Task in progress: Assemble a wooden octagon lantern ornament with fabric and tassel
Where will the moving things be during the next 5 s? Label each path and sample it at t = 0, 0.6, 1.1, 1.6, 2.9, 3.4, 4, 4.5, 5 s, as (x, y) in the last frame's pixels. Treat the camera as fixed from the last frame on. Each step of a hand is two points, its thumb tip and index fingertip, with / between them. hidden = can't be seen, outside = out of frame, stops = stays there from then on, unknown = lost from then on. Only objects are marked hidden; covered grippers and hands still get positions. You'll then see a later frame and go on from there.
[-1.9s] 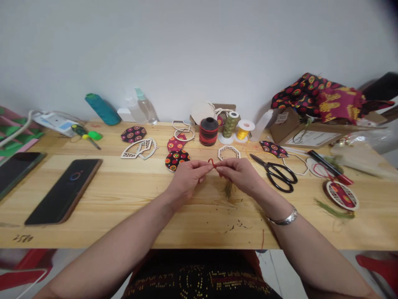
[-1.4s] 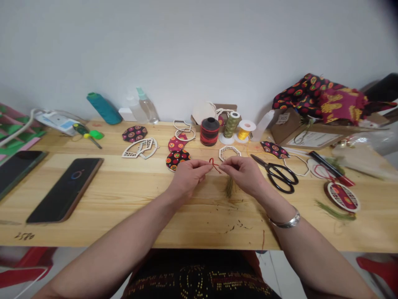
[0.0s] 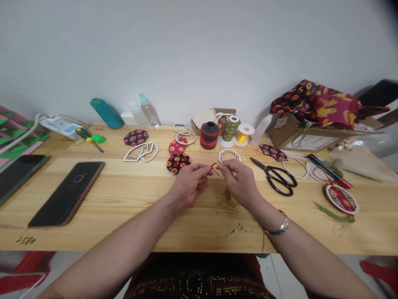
left hand: (215, 166)/(212, 170) (219, 171)/(217, 174) (218, 169)/(219, 173) (222, 173)/(220, 176) (217, 179)/(220, 177) (212, 171)/(214, 160) (218, 175)/(221, 174) stops
right hand: (220, 165)/(217, 171) (213, 168)/(216, 172) (219, 166)/(220, 173) (220, 166)/(222, 172) (217, 166)/(221, 173) (219, 166)/(223, 171) (215, 169)/(218, 174) stops

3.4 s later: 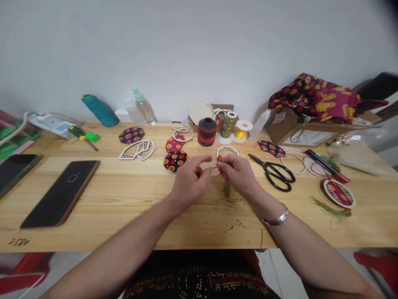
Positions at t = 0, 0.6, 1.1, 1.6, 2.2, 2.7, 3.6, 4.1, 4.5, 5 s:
left hand: (210, 168)/(212, 157) (216, 172)/(219, 171) (216, 171)/(218, 169) (217, 172)/(218, 169) (217, 168)/(217, 170) (212, 164)/(212, 165) (214, 165)/(208, 168) (213, 165)/(212, 166) (215, 168)/(215, 168) (217, 169)/(217, 170)
right hand: (217, 162)/(221, 168) (214, 166)/(217, 171) (213, 166)/(217, 168) (213, 165)/(217, 167) (215, 160)/(217, 168) (216, 164)/(220, 170) (212, 176)/(210, 175) (218, 157)/(219, 164) (213, 167)/(215, 162) (213, 167)/(209, 164)

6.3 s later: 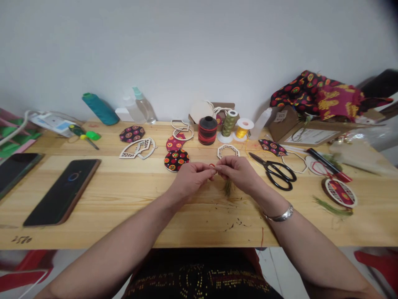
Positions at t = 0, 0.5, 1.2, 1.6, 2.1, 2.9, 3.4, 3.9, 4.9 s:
left hand: (218, 169)/(217, 175) (218, 170)/(217, 173) (219, 168)/(217, 170) (216, 165)/(216, 169) (216, 172)/(220, 173) (215, 176)/(220, 173) (215, 168)/(216, 160) (217, 170)/(221, 168) (217, 168)/(216, 168)
right hand: (215, 167)/(217, 171) (215, 165)/(218, 172) (216, 164)/(218, 170) (218, 162)/(218, 165) (217, 160)/(219, 165) (215, 160)/(219, 166) (217, 160)/(221, 164) (215, 164)/(215, 168) (213, 162)/(215, 166)

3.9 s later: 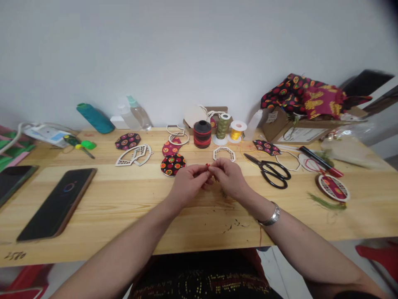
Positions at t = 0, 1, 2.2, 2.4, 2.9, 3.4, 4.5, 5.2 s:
left hand: (213, 173)/(216, 171) (212, 171)/(212, 171) (208, 167)/(205, 168) (208, 167)/(205, 168) (213, 173)/(213, 174) stops
right hand: (211, 167)/(211, 171) (208, 165)/(211, 169) (207, 177)/(208, 181) (207, 179)/(206, 182) (207, 167)/(206, 166) (205, 172)/(206, 165) (209, 170)/(206, 167) (213, 164)/(213, 168)

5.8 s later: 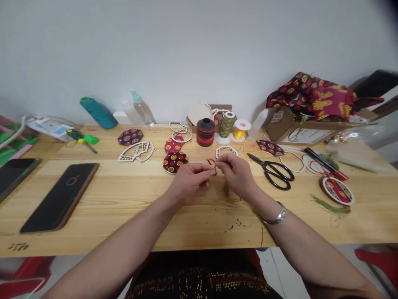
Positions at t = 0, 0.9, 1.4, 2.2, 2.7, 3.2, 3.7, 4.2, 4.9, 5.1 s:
left hand: (217, 171)/(217, 172) (215, 177)/(220, 173) (210, 172)/(212, 173) (217, 171)/(218, 169) (213, 172)/(215, 172) (216, 171)/(215, 173) (214, 171)/(217, 174) (213, 168)/(213, 173) (210, 163)/(209, 166) (211, 164)/(209, 165)
right hand: (217, 162)/(216, 167) (212, 163)/(215, 167) (216, 158)/(219, 164) (215, 165)/(214, 168) (213, 166)/(213, 170) (213, 166)/(212, 169) (213, 167)/(212, 169) (213, 164)/(209, 167) (212, 169)/(210, 173) (211, 171)/(209, 174)

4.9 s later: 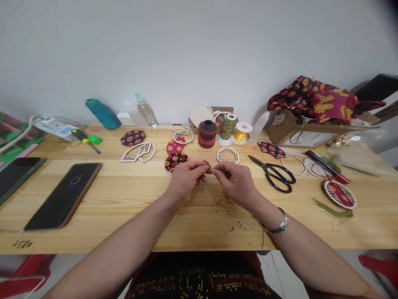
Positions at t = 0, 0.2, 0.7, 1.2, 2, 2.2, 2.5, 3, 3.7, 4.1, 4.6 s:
left hand: (212, 165)/(210, 167) (213, 166)/(210, 167) (214, 167)/(212, 169) (213, 164)/(209, 170) (214, 165)/(211, 171) (215, 167)/(213, 172) (214, 167)/(212, 173) (215, 175)/(216, 182) (217, 171)/(215, 176) stops
right hand: (213, 170)/(211, 174) (212, 173)/(211, 175) (213, 176)/(212, 176) (218, 165)/(216, 169) (216, 162)/(215, 169) (210, 171)/(213, 163) (215, 167)/(215, 160) (211, 171)/(211, 170) (217, 158)/(214, 170) (210, 172)/(208, 169) (212, 169)/(213, 169)

